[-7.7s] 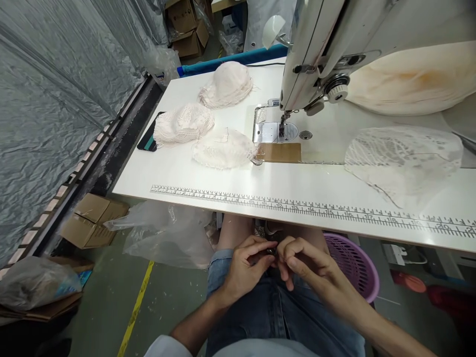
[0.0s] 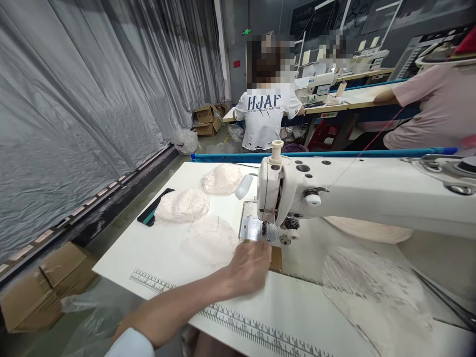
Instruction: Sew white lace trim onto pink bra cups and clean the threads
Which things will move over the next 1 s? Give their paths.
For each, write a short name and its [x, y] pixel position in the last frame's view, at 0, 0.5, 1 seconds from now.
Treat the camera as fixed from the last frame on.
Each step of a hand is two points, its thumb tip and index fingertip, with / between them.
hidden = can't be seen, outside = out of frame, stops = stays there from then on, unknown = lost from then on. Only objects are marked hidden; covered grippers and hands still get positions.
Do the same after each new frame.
left hand: [249, 263]/[264, 262] [263, 256]/[269, 256] [258, 254]/[266, 247]

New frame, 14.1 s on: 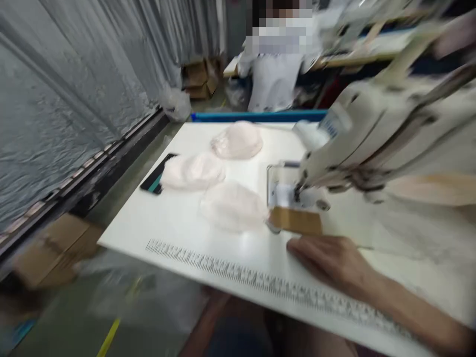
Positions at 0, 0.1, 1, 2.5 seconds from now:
right hand: [300, 249]/[290, 248] [298, 261]/[289, 252] outside outside

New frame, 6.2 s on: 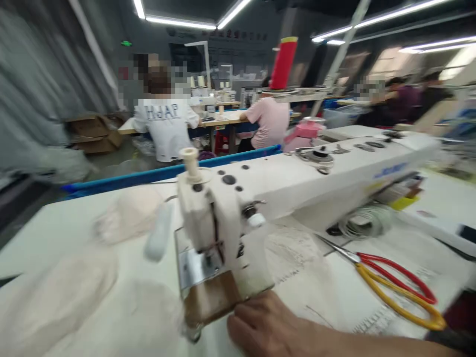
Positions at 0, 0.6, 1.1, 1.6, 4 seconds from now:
right hand: [233, 332]/[244, 345] [237, 289]/[238, 292] [205, 255]/[208, 254] [209, 260]/[214, 261] unknown

